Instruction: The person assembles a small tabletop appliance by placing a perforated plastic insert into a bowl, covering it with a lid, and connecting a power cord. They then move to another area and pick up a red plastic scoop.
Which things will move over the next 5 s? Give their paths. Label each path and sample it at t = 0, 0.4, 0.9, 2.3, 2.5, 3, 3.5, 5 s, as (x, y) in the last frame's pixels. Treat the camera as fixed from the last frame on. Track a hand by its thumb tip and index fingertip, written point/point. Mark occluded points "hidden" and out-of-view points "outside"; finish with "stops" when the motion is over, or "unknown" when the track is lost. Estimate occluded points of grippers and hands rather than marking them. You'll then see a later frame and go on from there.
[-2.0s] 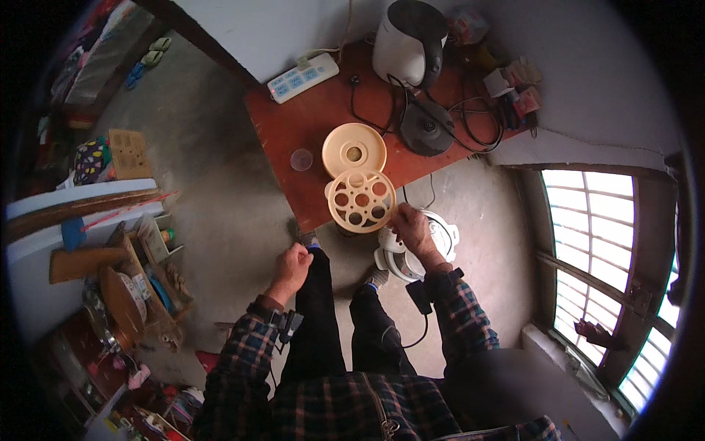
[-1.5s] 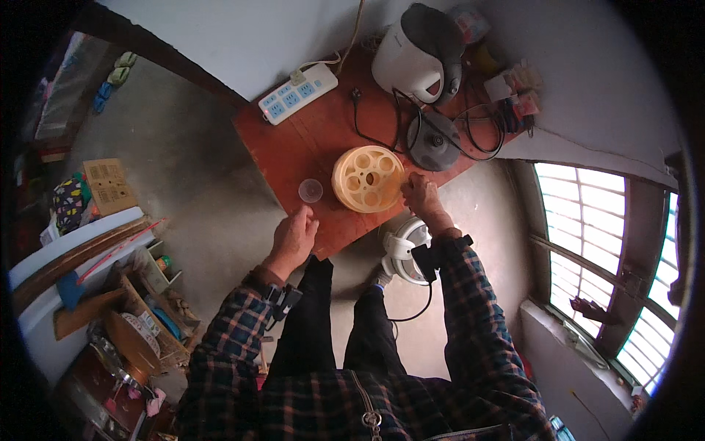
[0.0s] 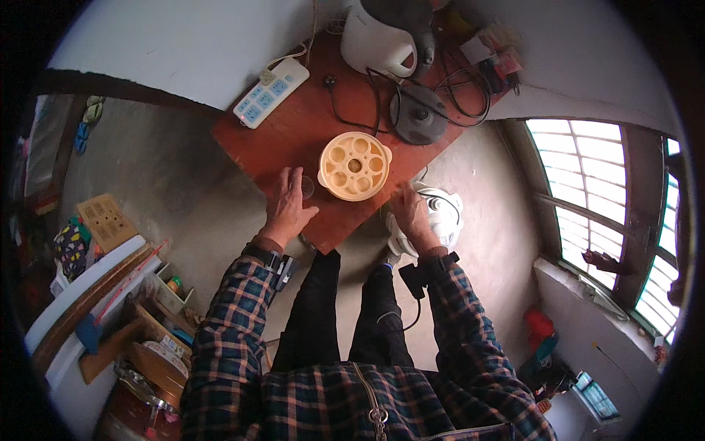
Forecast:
beige perforated egg tray: (355, 165) (351, 165) (332, 164) (347, 179) (350, 184) (359, 191) (366, 187) (371, 180)
beige egg cooker base: (355, 168) (358, 168) (350, 169) (361, 179) (361, 183) (368, 181) stops
left hand: (313, 207)/(300, 165) (337, 193)/(329, 143) (325, 168)/(317, 140) (326, 179)/(312, 158) (327, 188)/(315, 162) (340, 198)/(327, 168) (351, 194)/(330, 172) (324, 164)/(320, 167)
right hand: (394, 198)/(397, 186) (391, 178)/(397, 153) (360, 212)/(363, 185) (379, 190)/(384, 174) (378, 191)/(384, 175) (379, 203)/(387, 179) (389, 190)/(393, 170) (398, 195)/(398, 202)

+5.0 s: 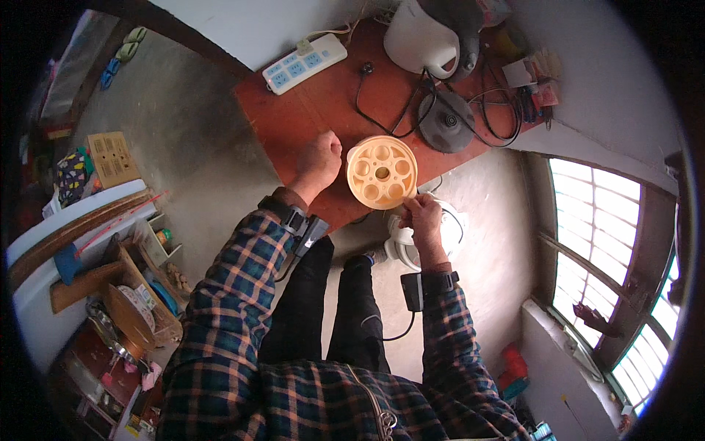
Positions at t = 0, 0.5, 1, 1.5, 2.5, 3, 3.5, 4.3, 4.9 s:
beige perforated egg tray: (382, 173) (380, 172) (381, 171) (382, 168) (382, 168) (382, 168) (378, 170) (369, 167) (369, 167)
small clear measuring cup: (307, 161) (307, 161) (307, 161) (307, 161) (381, 193) (381, 181) (380, 169) stops
left hand: (339, 147)/(335, 149) (359, 148)/(352, 145) (359, 143)/(353, 140) (314, 177)/(307, 141) (362, 180)/(363, 188) (329, 173)/(320, 156) (348, 154)/(342, 143) (295, 188)/(297, 130) (288, 184)/(292, 126)
right hand: (406, 197)/(405, 204) (399, 201)/(392, 211) (398, 195)/(399, 207) (387, 223)/(387, 226) (377, 206)/(396, 183) (375, 188)/(395, 158) (397, 190)/(405, 179) (412, 221)/(415, 216) (435, 258)/(451, 249)

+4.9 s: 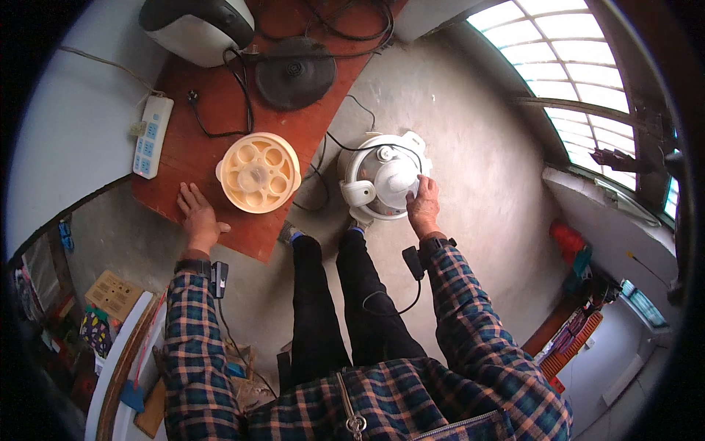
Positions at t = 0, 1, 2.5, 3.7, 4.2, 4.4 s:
clear plastic dome lid: (398, 183) (395, 178) (294, 165) (258, 175) (254, 180) (254, 180)
right hand: (408, 196)/(418, 176) (411, 191)/(414, 189) (336, 178)/(332, 168) (273, 197)/(260, 181) (283, 245)/(270, 223) (298, 243)/(291, 226)

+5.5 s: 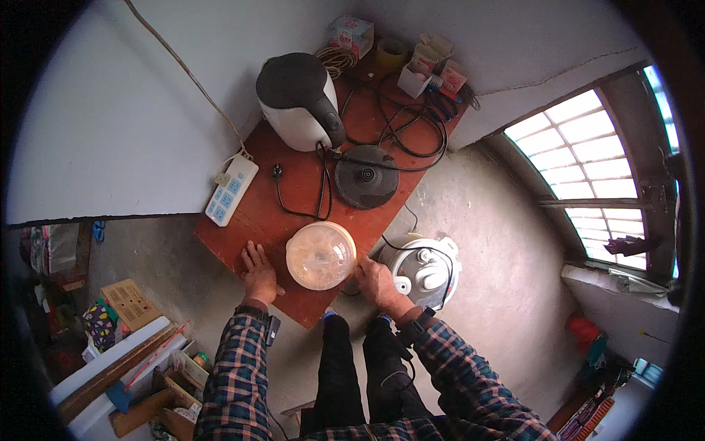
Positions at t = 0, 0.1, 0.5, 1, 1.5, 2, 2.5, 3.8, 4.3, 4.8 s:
black egg cooker power cord: (311, 216) (311, 216) (311, 216) (311, 216) (311, 216) (311, 216) (311, 216) (298, 218) (301, 213) (377, 246)
left hand: (282, 292)/(257, 246) (282, 292)/(258, 246) (284, 291)/(260, 246) (287, 291)/(262, 246) (291, 291)/(265, 247) (289, 289)/(266, 247) (287, 289)/(266, 247) (281, 274)/(269, 246) (288, 287)/(267, 245) (289, 283)/(265, 244)
right hand: (354, 270)/(360, 269) (354, 270)/(359, 269) (357, 270)/(361, 269) (365, 180)/(367, 163) (331, 132)/(348, 115) (326, 140)/(342, 123) (337, 217)/(325, 203) (307, 225)/(310, 218) (303, 228)/(320, 223) (374, 260)/(375, 274)

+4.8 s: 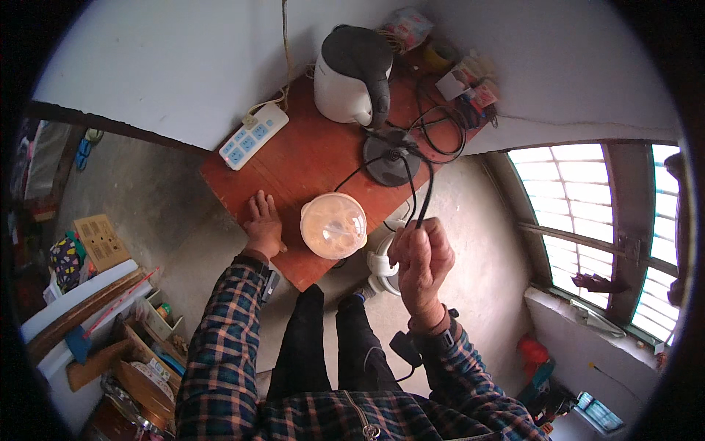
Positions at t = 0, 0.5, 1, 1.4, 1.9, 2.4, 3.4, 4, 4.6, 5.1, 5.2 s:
beige egg cooker base: (334, 224) (334, 224) (334, 224) (334, 224) (334, 224) (334, 224) (336, 227) (360, 245) (429, 309) (437, 331) (435, 332)
clear plastic dome lid: (334, 226) (334, 226) (334, 226) (334, 226) (334, 226) (334, 226) (336, 228) (361, 248) (433, 313) (441, 336) (439, 337)
black egg cooker power cord: (422, 216) (349, 271) (322, 266) (326, 244) (339, 236) (342, 201) (348, 215) (362, 235) (414, 293) (425, 311) (425, 313)
left hand: (284, 243)/(268, 198) (326, 230)/(342, 221) (287, 207)/(302, 212) (326, 165)/(328, 167) (373, 184)/(370, 179) (340, 207)/(310, 160) (326, 232)/(315, 210) (353, 256)/(342, 227) (425, 328)/(401, 298) (439, 351)/(413, 316) (438, 351)/(409, 318)
right hand: (416, 227)/(409, 241) (347, 276)/(346, 260) (388, 210)/(391, 189) (375, 207)/(390, 175) (371, 192)/(383, 159) (385, 176)/(386, 175) (365, 232)/(362, 222) (384, 248)/(380, 238) (442, 295)/(435, 285) (449, 310)/(440, 301) (446, 312)/(438, 304)

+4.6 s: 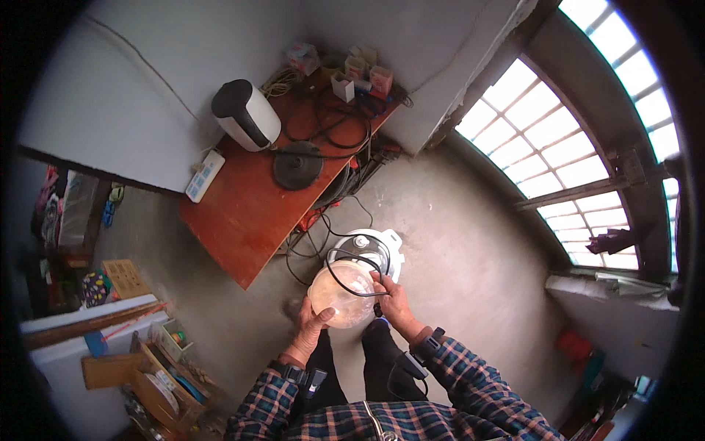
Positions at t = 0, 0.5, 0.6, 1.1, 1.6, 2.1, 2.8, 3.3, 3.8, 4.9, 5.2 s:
beige egg cooker base: (343, 293) (354, 322) (353, 324) (460, 272) (464, 240) (428, 194) (376, 142) (367, 111) (374, 93) stops
clear plastic dome lid: (343, 295) (354, 325) (353, 326) (462, 274) (467, 242) (431, 194) (378, 141) (368, 110) (374, 92) stops
black egg cooker power cord: (343, 284) (359, 303) (360, 305) (444, 272) (436, 247) (407, 215) (371, 165) (363, 146) (379, 123) (388, 109) (390, 106)
left hand: (331, 310)/(324, 288) (348, 336)/(333, 304) (349, 337)/(331, 306) (455, 295)/(415, 274) (458, 264)/(418, 250) (429, 223)/(389, 217) (384, 180)/(351, 183) (374, 139)/(346, 151) (389, 127)/(360, 134) (388, 117)/(361, 121) (386, 118)/(358, 123)
right hand: (376, 284)/(372, 276) (387, 300)/(381, 293) (385, 303)/(378, 296) (468, 260)/(461, 254) (462, 230)/(453, 228) (433, 192)/(426, 195) (391, 147)/(384, 152) (386, 140)/(373, 127) (398, 117)/(387, 107) (401, 112)/(396, 113) (401, 107)/(397, 112)

